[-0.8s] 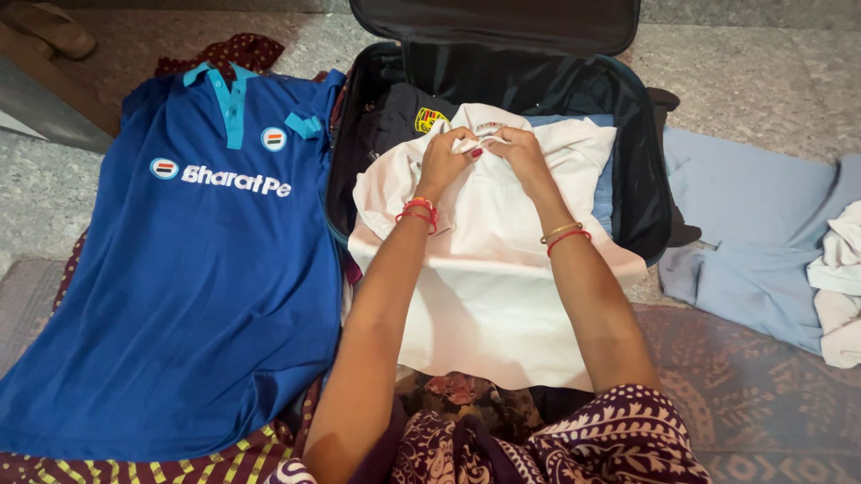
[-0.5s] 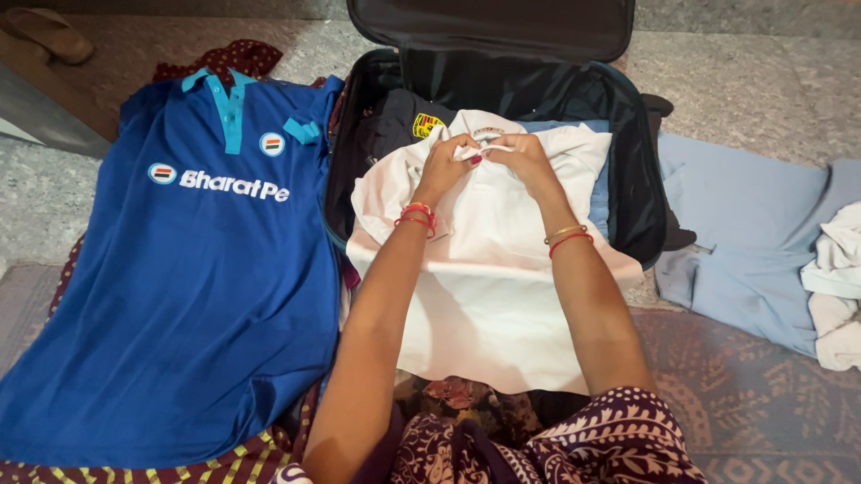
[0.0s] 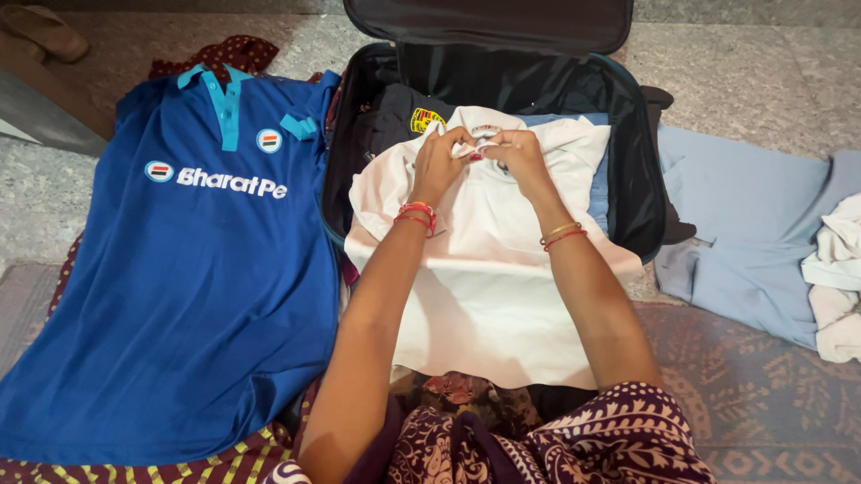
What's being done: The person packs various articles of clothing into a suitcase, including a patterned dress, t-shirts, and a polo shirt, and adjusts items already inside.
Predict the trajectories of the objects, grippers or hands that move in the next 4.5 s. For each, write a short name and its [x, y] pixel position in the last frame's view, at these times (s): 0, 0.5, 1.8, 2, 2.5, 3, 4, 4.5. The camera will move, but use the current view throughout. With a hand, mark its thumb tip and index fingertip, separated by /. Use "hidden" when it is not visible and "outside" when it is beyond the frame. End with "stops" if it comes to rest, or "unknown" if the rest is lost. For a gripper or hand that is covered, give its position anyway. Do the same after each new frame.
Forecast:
white polo shirt: [486, 250] [486, 253] [490, 251] [489, 253] [495, 255] [501, 236] [503, 197] [502, 198]
left hand: [478, 158]/[470, 145] [475, 153]/[473, 143] [466, 138]/[462, 135] [445, 123]/[435, 114] [427, 171]/[408, 153] [367, 114]/[364, 94] [400, 84]/[388, 60] [417, 161]/[423, 130]
right hand: [485, 152]/[485, 151] [482, 153]/[482, 153] [503, 138]/[509, 135] [507, 139]/[517, 147] [547, 150]/[569, 132] [665, 110]/[668, 110] [592, 125]/[608, 89] [578, 176]/[587, 157]

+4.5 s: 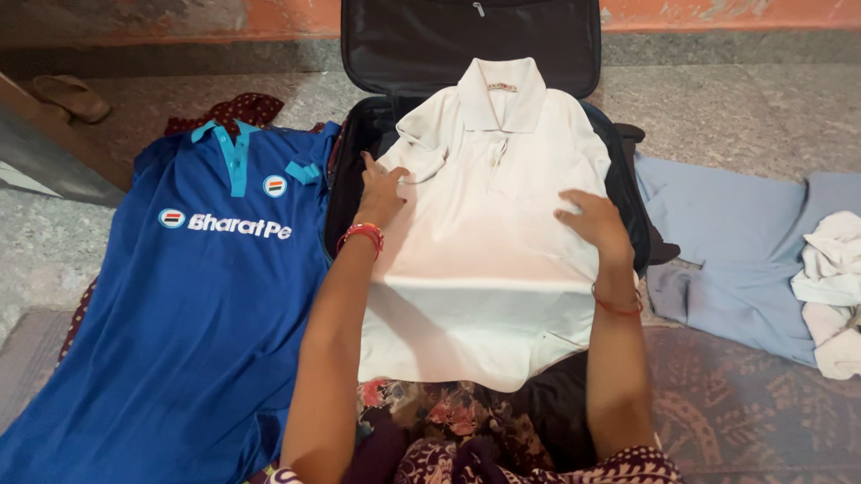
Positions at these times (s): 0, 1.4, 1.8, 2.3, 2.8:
white polo shirt: [487, 235] [477, 230] [475, 236] [470, 240] [479, 243]
left hand: [404, 204]/[408, 175] [393, 234]/[388, 207] [391, 235]/[386, 214] [390, 235]/[384, 216] [390, 242]/[384, 221]
right hand: [557, 212]/[564, 193] [577, 210]/[568, 181] [595, 181]/[598, 166] [574, 164]/[582, 166] [593, 160]/[610, 129]

